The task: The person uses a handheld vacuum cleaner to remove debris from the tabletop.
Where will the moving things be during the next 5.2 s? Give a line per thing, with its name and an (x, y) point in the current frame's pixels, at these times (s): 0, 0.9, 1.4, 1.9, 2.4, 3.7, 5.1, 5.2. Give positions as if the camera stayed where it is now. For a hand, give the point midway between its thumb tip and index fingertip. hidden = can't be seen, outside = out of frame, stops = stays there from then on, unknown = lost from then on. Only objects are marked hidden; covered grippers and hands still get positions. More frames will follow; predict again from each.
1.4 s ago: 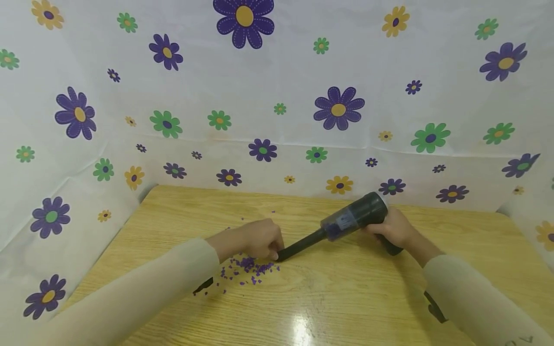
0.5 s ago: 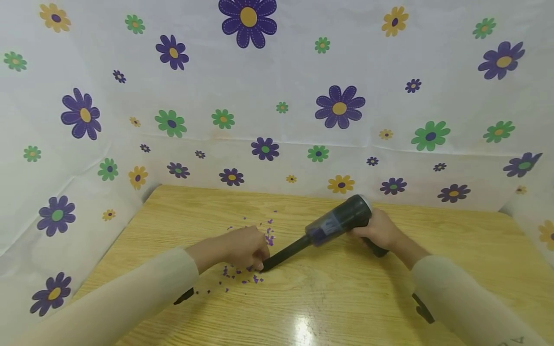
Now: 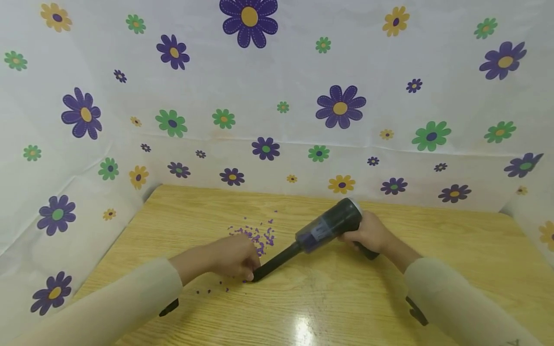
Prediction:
black handheld vacuum cleaner: (321, 231) (285, 237) (270, 237) (294, 238) (313, 237) (346, 194) (338, 199) (338, 200)
left hand: (246, 271) (208, 281) (195, 281) (218, 274) (231, 275) (276, 200) (267, 216) (266, 216)
right hand: (329, 232) (295, 233) (284, 236) (304, 237) (320, 237) (353, 210) (345, 208) (345, 208)

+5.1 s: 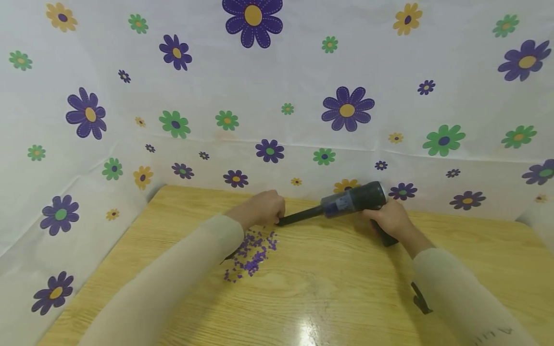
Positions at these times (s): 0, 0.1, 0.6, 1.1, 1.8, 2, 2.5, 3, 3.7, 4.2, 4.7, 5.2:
black handheld vacuum cleaner: (344, 203) (344, 204) (345, 208) (345, 214) (337, 224) (333, 225) (326, 227) (315, 230) (292, 234) (313, 230) (340, 203) (331, 204)
left hand: (270, 218) (269, 219) (269, 226) (267, 233) (257, 244) (253, 246) (246, 252) (237, 260) (218, 264) (235, 257) (266, 213) (259, 217)
right hand: (351, 212) (351, 213) (353, 220) (351, 224) (346, 236) (342, 237) (337, 239) (328, 242) (307, 242) (325, 239) (346, 217) (340, 217)

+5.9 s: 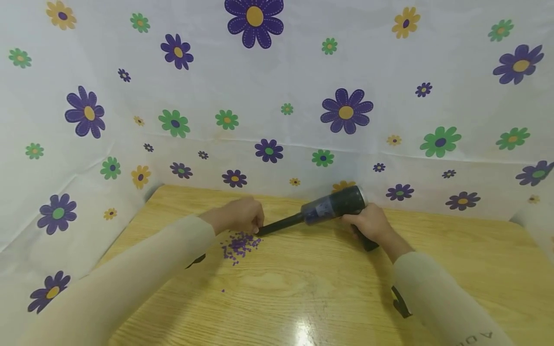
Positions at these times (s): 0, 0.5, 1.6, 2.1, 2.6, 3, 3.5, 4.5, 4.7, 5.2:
black handheld vacuum cleaner: (324, 209) (320, 212) (300, 233) (321, 218) (301, 216) (301, 218) (302, 215) (310, 202) stops
left hand: (251, 226) (247, 234) (224, 267) (240, 239) (224, 237) (224, 241) (227, 236) (239, 216) (233, 218) (235, 221)
right hand: (334, 222) (331, 224) (314, 239) (326, 228) (313, 225) (312, 227) (315, 224) (318, 215) stops

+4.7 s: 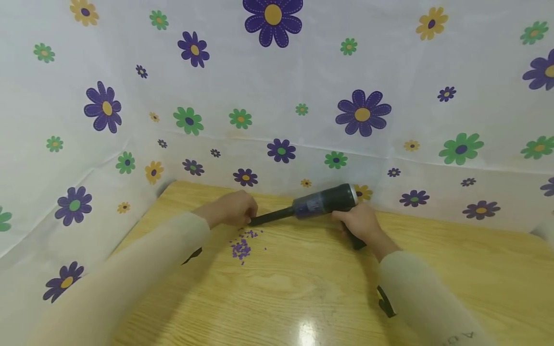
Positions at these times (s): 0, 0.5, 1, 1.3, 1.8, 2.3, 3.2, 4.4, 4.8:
black handheld vacuum cleaner: (315, 204) (317, 204) (333, 207) (325, 207) (309, 209) (309, 207) (341, 214) (312, 213) (301, 213)
left hand: (243, 217) (245, 220) (258, 222) (251, 224) (236, 227) (238, 227) (265, 235) (239, 236) (228, 238)
right hand: (325, 219) (325, 217) (341, 219) (334, 220) (319, 219) (318, 216) (349, 225) (324, 223) (312, 222)

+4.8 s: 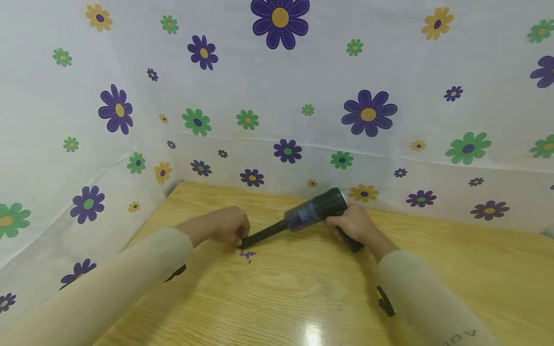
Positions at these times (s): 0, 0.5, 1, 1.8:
black handheld vacuum cleaner: (307, 213) (341, 216) (323, 216) (323, 220)
left hand: (235, 238) (264, 239) (248, 242) (249, 245)
right hand: (318, 222) (346, 224) (332, 226) (334, 229)

